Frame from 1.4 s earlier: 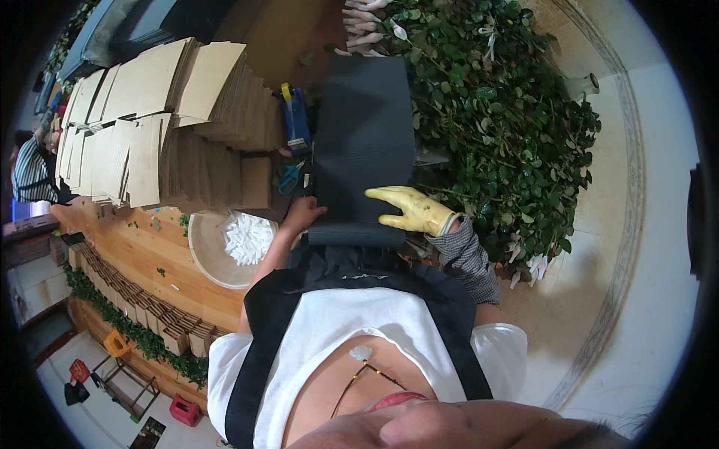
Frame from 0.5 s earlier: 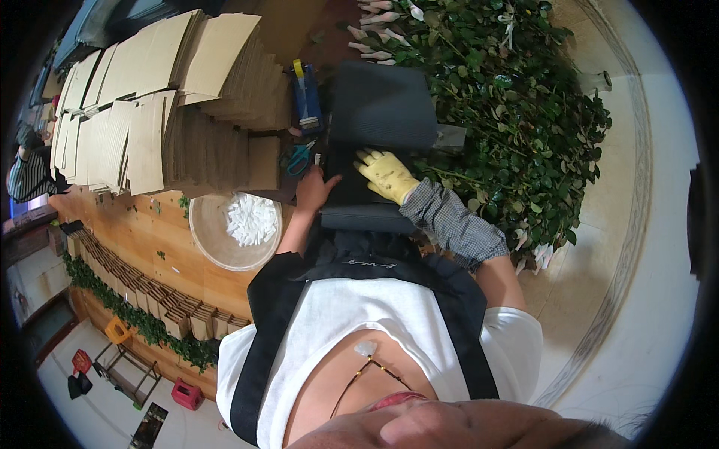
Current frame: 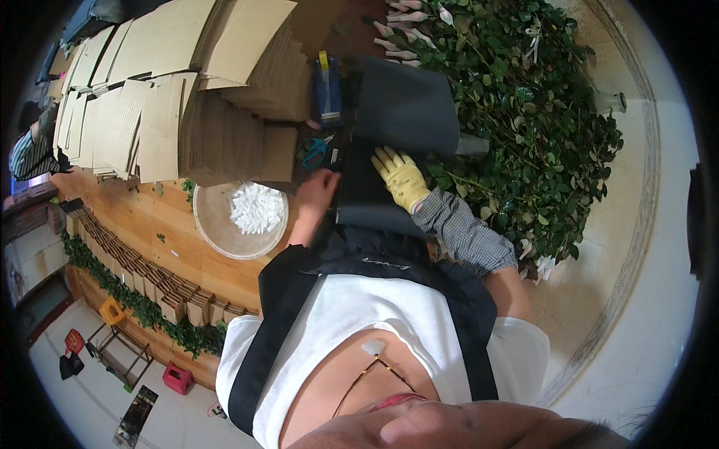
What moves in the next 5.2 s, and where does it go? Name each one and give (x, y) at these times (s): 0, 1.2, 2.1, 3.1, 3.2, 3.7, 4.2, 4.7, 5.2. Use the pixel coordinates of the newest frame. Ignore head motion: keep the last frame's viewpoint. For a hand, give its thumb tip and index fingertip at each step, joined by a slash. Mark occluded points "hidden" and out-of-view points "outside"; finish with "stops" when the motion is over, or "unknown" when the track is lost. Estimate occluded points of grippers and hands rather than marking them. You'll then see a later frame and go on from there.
small brown cardboard piece: (279, 154) (350, 172) (369, 159) (376, 164) (375, 165) (377, 158) stops
long-stemmed rose: hidden hidden hidden hidden (471, 69) (417, 205) (407, 203) stops
long-stemmed rose: hidden hidden hidden hidden hidden hidden hidden (516, 110) (502, 186)
left hand: (335, 174)/(326, 174) (335, 164)/(340, 169) (365, 181)/(358, 172) (366, 185)/(359, 180) (365, 186)/(359, 182) (358, 157)/(364, 162) (352, 194)/(358, 186) (352, 190)/(355, 184) (357, 189)/(358, 181)
right hand: (385, 180)/(374, 157) (384, 173)/(373, 157) (372, 168)/(370, 161) (490, 81)/(500, 74) (483, 72)/(488, 69) (461, 207)/(459, 205) (448, 207)/(442, 193) (481, 106)/(482, 109) (530, 186)/(534, 178)

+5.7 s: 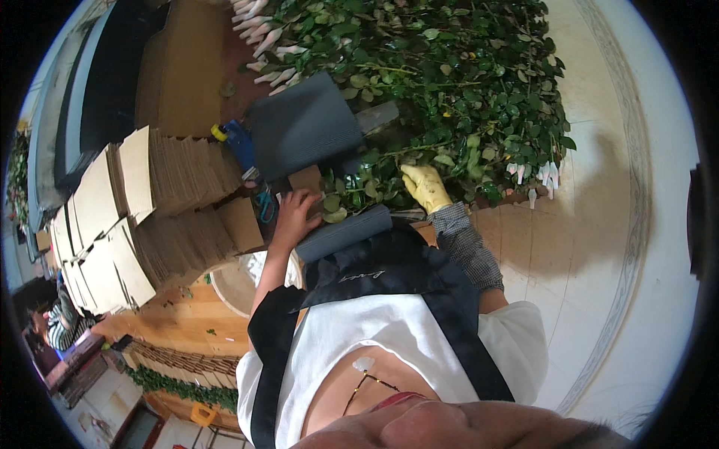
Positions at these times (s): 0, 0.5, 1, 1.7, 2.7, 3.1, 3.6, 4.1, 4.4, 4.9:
long-stemmed rose: hidden hidden (402, 72) (430, 56) (406, 178) (395, 180) (387, 175) stops
long-stemmed rose: hidden hidden hidden hidden hidden hidden (380, 76) (399, 52) hidden hidden
long-stemmed rose: hidden hidden hidden hidden hidden hidden hidden hidden (385, 79) (431, 43)
right hand: (404, 177)/(406, 169) (385, 81)/(383, 64) (401, 74)/(403, 55) (474, 73)/(474, 66) (426, 178)/(430, 168) (435, 170)/(436, 151) (385, 78)/(385, 83) (394, 52)/(389, 47) (393, 96)/(392, 81) (432, 44)/(433, 36)

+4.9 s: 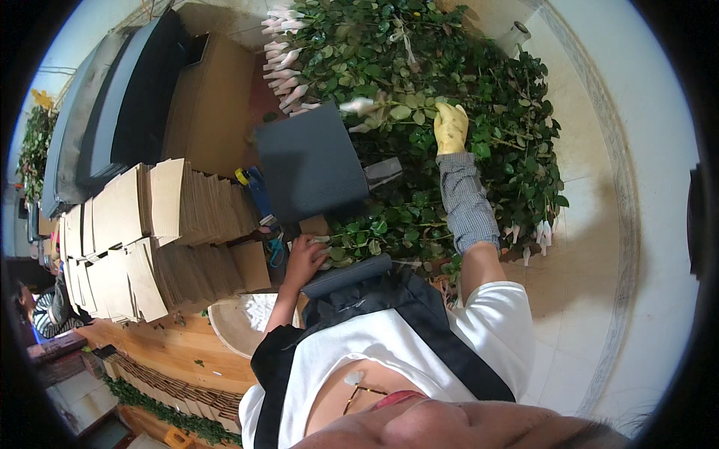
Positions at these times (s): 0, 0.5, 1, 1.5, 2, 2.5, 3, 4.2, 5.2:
long-stemmed rose: (438, 110) (414, 139) (390, 203) (387, 218) (389, 225) (389, 225) hidden hidden hidden
long-stemmed rose: hidden hidden hidden hidden (390, 92) (420, 75) (410, 218) hidden hidden
left hand: (324, 256)/(324, 247) (324, 257)/(324, 246) (328, 256)/(320, 239) (322, 253)/(316, 232) (321, 258)/(314, 236) (322, 260)/(314, 239) (331, 250)/(323, 231) (291, 261)/(290, 263) (290, 250)/(286, 253)
right hand: (439, 111)/(440, 103) (413, 143)/(414, 140) (406, 197)/(384, 189) (386, 226)/(382, 216) (399, 107)/(399, 92) (415, 77)/(412, 76) (444, 212)/(434, 202) (345, 253)/(348, 250) (336, 237)/(340, 232)

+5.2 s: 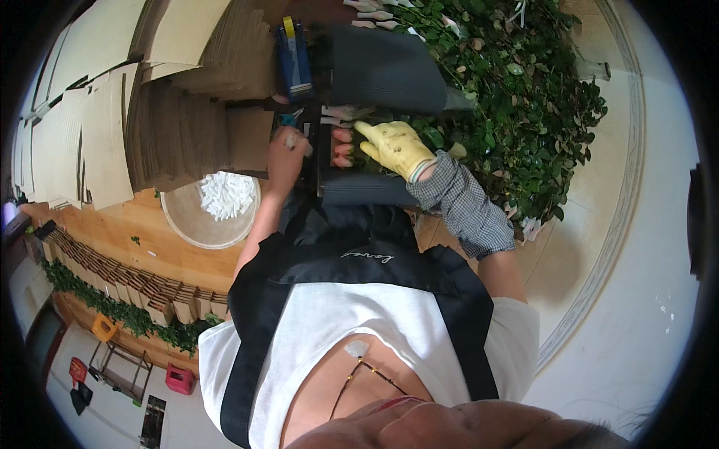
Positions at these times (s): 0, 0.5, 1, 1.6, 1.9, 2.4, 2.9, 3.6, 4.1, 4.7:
left hand: (305, 133)/(297, 136) (301, 128)/(300, 130) (291, 136)/(287, 133) (294, 153)/(292, 152) (349, 146)/(332, 145) (330, 159)/(329, 157) (340, 154)/(336, 153) (378, 163)/(365, 158) (382, 158)/(366, 148) (384, 160)/(368, 153)
right hand: (368, 140)/(372, 135) (372, 124)/(377, 126) (377, 120)/(380, 117) (372, 133)/(371, 118) (361, 149)/(365, 144) (357, 166)/(362, 154) (357, 162)/(360, 154) (366, 135)/(367, 127) (368, 129)/(364, 119) (351, 130)/(339, 116)

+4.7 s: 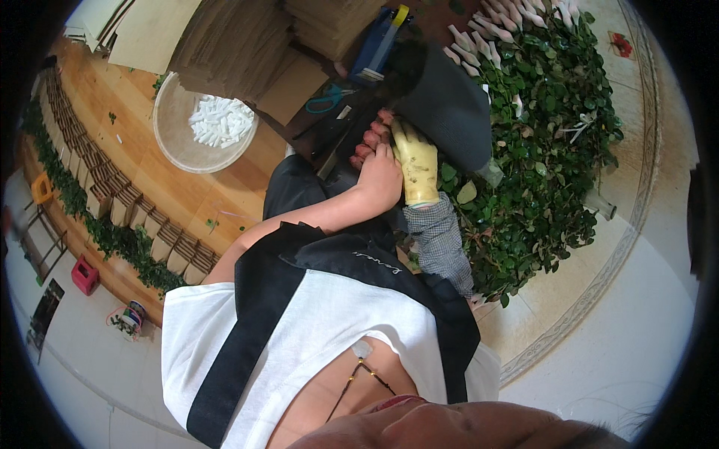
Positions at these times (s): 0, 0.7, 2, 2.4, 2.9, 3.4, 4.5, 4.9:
black wrapping sheet: (436, 121) (436, 121) (395, 203) (380, 185) (373, 184) (384, 174) stops
small brown cardboard piece: (292, 90) (292, 90) (292, 90) (292, 80) (363, 141) (393, 146) (385, 137) (377, 133)
left hand: (394, 178)/(384, 164) (368, 108)/(371, 106) (379, 149)/(376, 142) (299, 100)/(289, 83) (361, 126)/(363, 132) (390, 155)/(377, 146) (367, 156)/(358, 146) (358, 157)/(355, 143)
right hand: (388, 138)/(384, 119) (400, 138)/(404, 119) (420, 150)/(418, 127) (387, 166)/(399, 135) (385, 163)/(397, 133) (367, 158)/(389, 122) (482, 144)/(478, 131) (541, 90)/(538, 87)

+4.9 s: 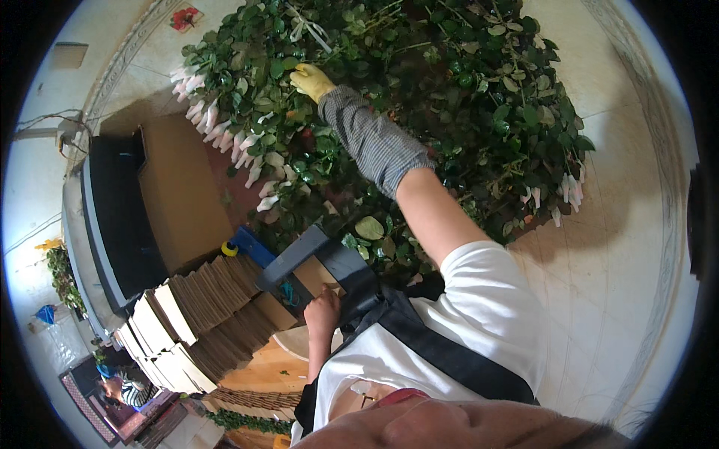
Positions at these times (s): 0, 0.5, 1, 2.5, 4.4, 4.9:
long-stemmed rose: (294, 76) (287, 84) (277, 93) (360, 156) (444, 229) (409, 246)
left hand: (333, 292)/(326, 286) (337, 293)/(329, 289) (337, 291)/(328, 287) (343, 276)/(332, 267) (330, 287)/(326, 279) (337, 283)/(331, 276)
right hand: (295, 76)/(303, 68) (353, 150)/(333, 133) (293, 72)/(295, 73) (414, 144)/(378, 137) unknown

